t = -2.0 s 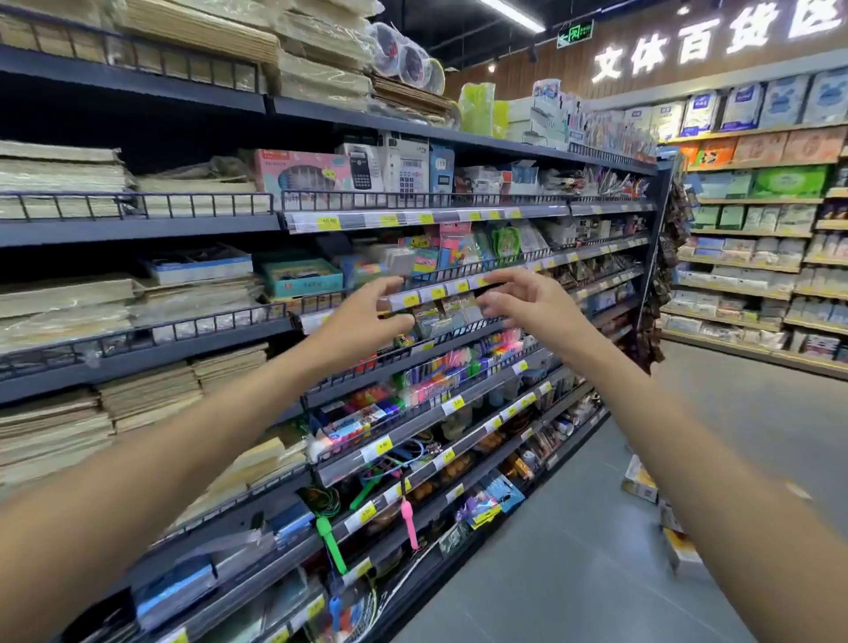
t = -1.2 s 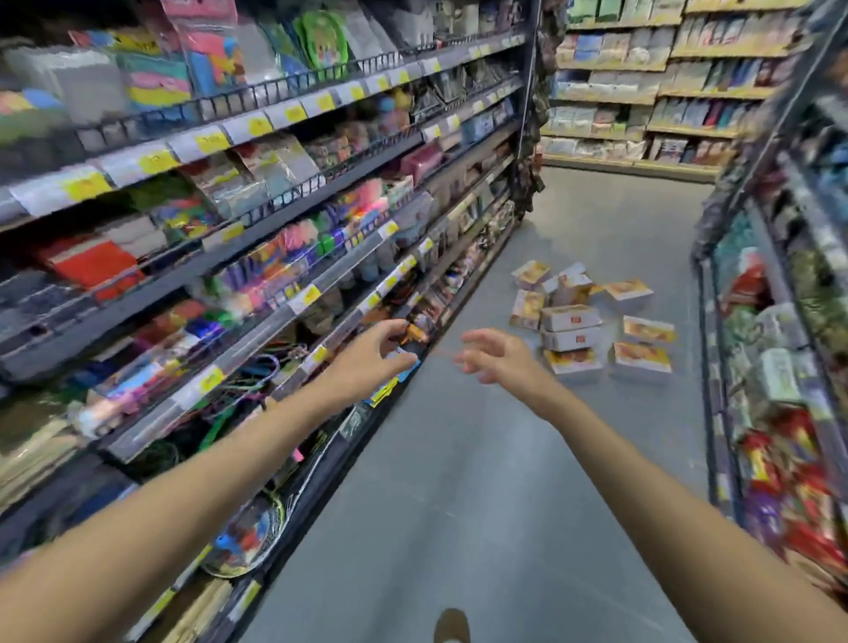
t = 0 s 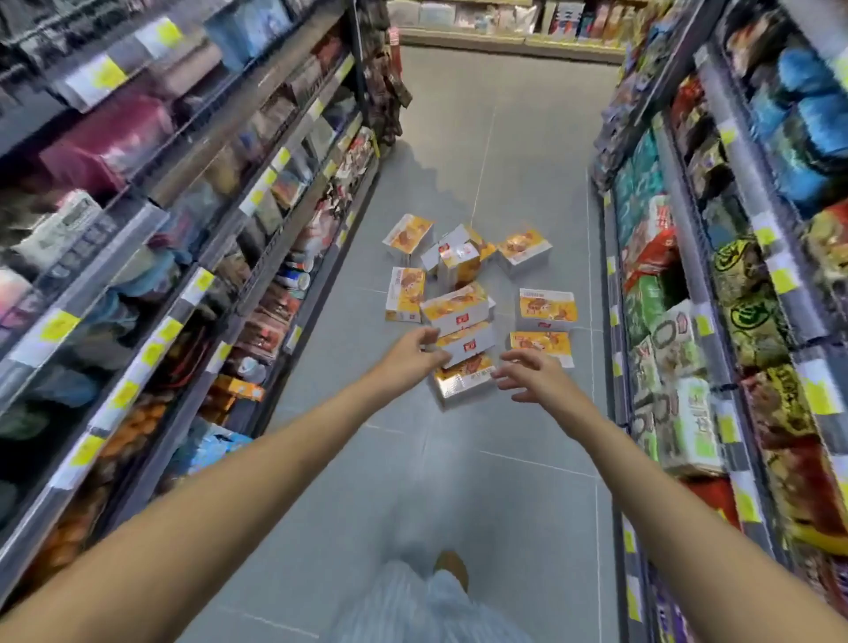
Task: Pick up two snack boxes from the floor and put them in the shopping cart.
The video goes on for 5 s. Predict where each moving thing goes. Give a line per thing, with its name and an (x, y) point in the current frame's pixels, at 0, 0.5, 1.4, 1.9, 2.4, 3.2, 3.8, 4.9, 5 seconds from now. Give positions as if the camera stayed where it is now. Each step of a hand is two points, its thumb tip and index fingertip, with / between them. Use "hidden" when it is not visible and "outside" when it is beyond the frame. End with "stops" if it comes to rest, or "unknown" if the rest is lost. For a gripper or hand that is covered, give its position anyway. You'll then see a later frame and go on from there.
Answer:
yellow and white snack box: (456, 309) (456, 309) (456, 309) (455, 309) (443, 298) (384, 281) (286, 408) hidden hidden
left hand: (451, 350)/(441, 327) (448, 251)/(442, 251) (439, 282)/(427, 296) (431, 303)/(439, 314) (418, 303)/(424, 312) (368, 301)/(385, 312) (265, 500)/(284, 545) unknown
right hand: (500, 367)/(497, 358) (490, 269)/(485, 268) (477, 283)/(480, 288) (473, 296)/(480, 314) (458, 277)/(467, 292) (392, 271)/(411, 267) (287, 380)/(284, 363) unknown

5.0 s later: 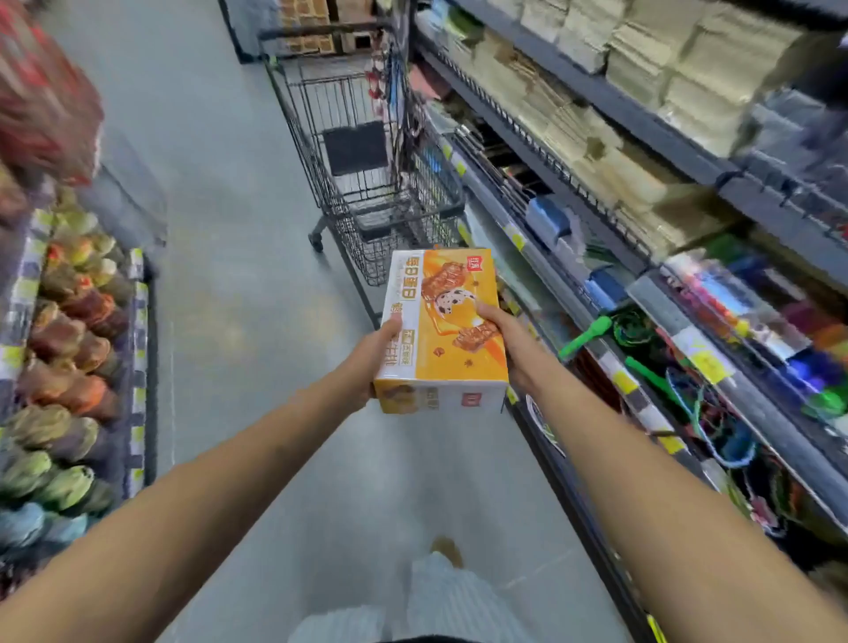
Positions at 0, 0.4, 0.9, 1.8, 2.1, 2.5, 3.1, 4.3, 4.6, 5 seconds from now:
yellow and white snack box: (443, 326) (355, 222) (303, 141) (370, 129) (376, 150) (386, 183) (387, 192) (380, 175) (380, 175) hidden
left hand: (400, 319)/(419, 339) (319, 217)/(334, 234) (273, 122)/(285, 144) (364, 104)/(356, 127) (375, 125)/(363, 149) (385, 160)/(375, 177) (376, 176)/(377, 184) (423, 176)/(424, 189) (443, 230)/(445, 246) (535, 345)/(526, 351)
right hand: (468, 306)/(456, 314) (369, 197)/(368, 218) (326, 127)/(317, 137) (387, 124)/(378, 136) (387, 151)/(378, 157) (392, 183)/(386, 194) (386, 194)/(393, 202) (419, 201)/(421, 205) (435, 263)/(434, 261) (494, 395)/(495, 390)

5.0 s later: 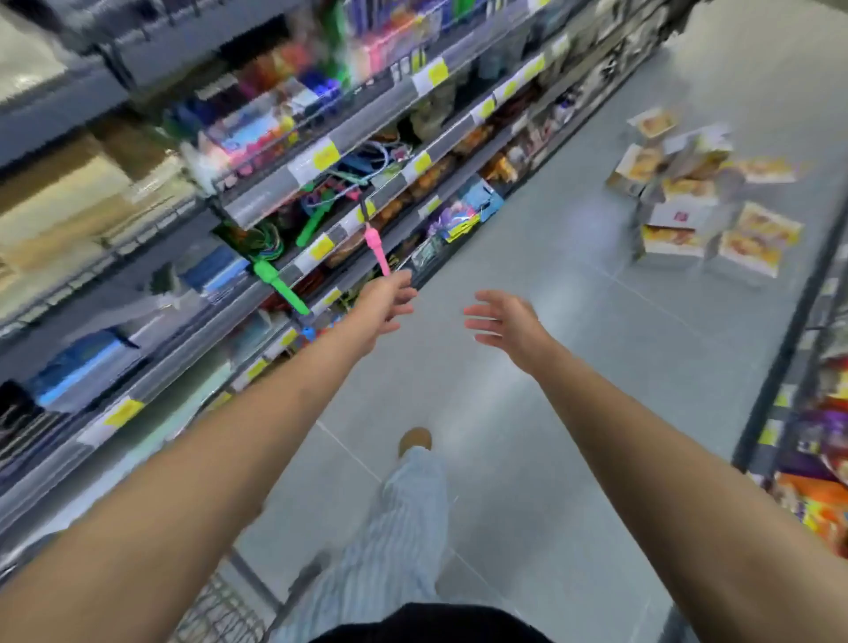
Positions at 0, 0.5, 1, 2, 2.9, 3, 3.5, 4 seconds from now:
left hand: (411, 271)/(416, 283) (577, 142)/(579, 152) (708, 79)/(700, 95) (794, 16)/(785, 32) (730, 131)/(712, 141) (722, 142)/(701, 153) (671, 195)/(658, 206) (665, 194)/(656, 206)
right hand: (481, 298)/(473, 299) (601, 186)/(593, 191) (730, 118)/(719, 125) (798, 60)/(785, 70) (745, 151)/(734, 163) (731, 163)/(721, 176) (683, 198)/(678, 218) (677, 205)/(678, 223)

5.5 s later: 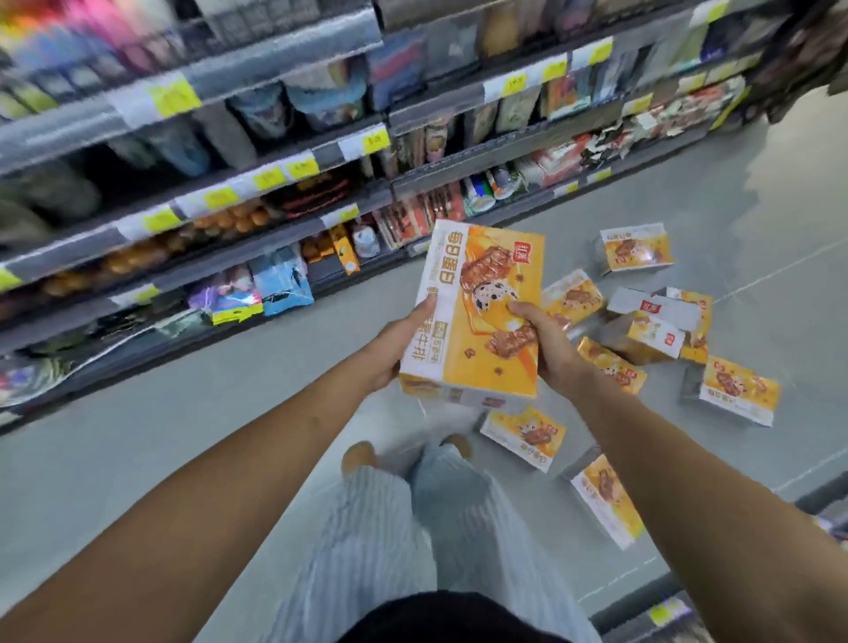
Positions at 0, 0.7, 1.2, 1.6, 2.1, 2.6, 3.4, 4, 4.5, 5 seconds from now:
yellow and white snack box: (477, 313) outside outside outside outside outside outside outside outside outside
left hand: (435, 300)/(450, 326) outside outside outside outside outside outside outside outside outside
right hand: (500, 303)/(491, 309) outside outside outside outside outside outside outside outside outside

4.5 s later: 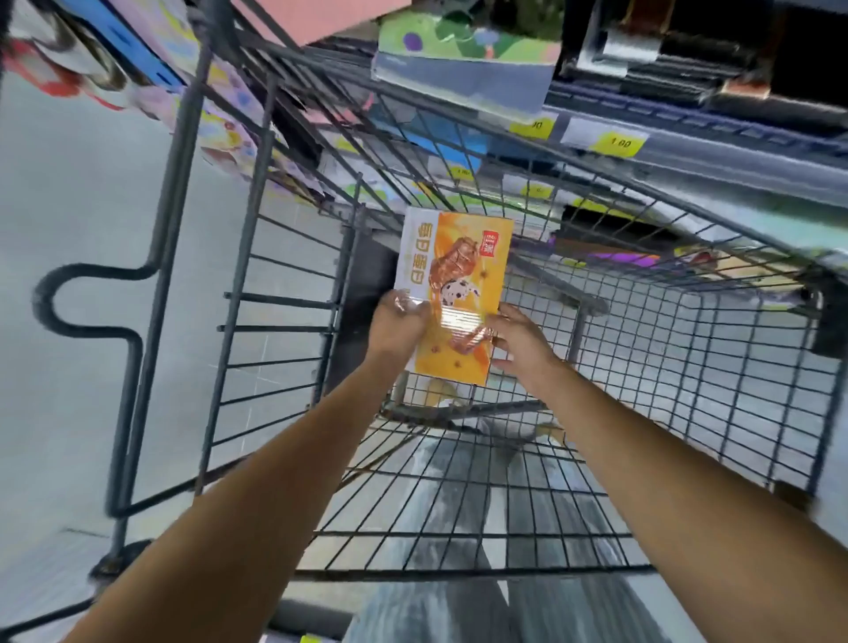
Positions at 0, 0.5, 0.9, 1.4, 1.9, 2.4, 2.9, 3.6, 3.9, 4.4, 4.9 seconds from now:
left hand: (426, 307)/(421, 296) (583, 332)/(566, 317) outside outside outside outside outside outside outside outside outside
right hand: (482, 319)/(486, 305) (657, 358)/(636, 349) outside outside outside outside outside outside outside outside outside

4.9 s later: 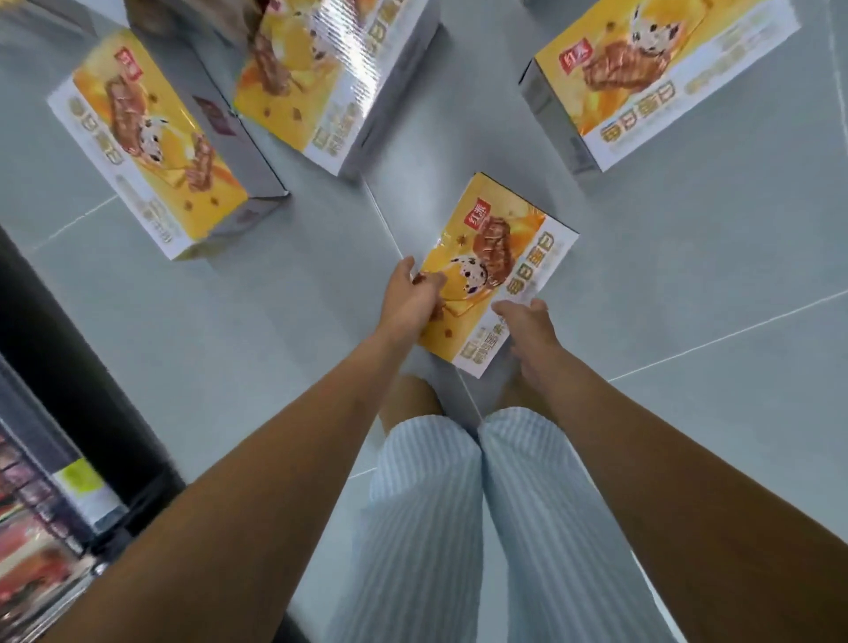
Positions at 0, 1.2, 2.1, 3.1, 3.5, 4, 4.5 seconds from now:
yellow and white snack box: (490, 273) (351, 366) hidden outside outside outside outside
left hand: (440, 272)/(414, 257) outside unknown
right hand: (488, 304)/(511, 299) (466, 464)/(526, 352) unknown

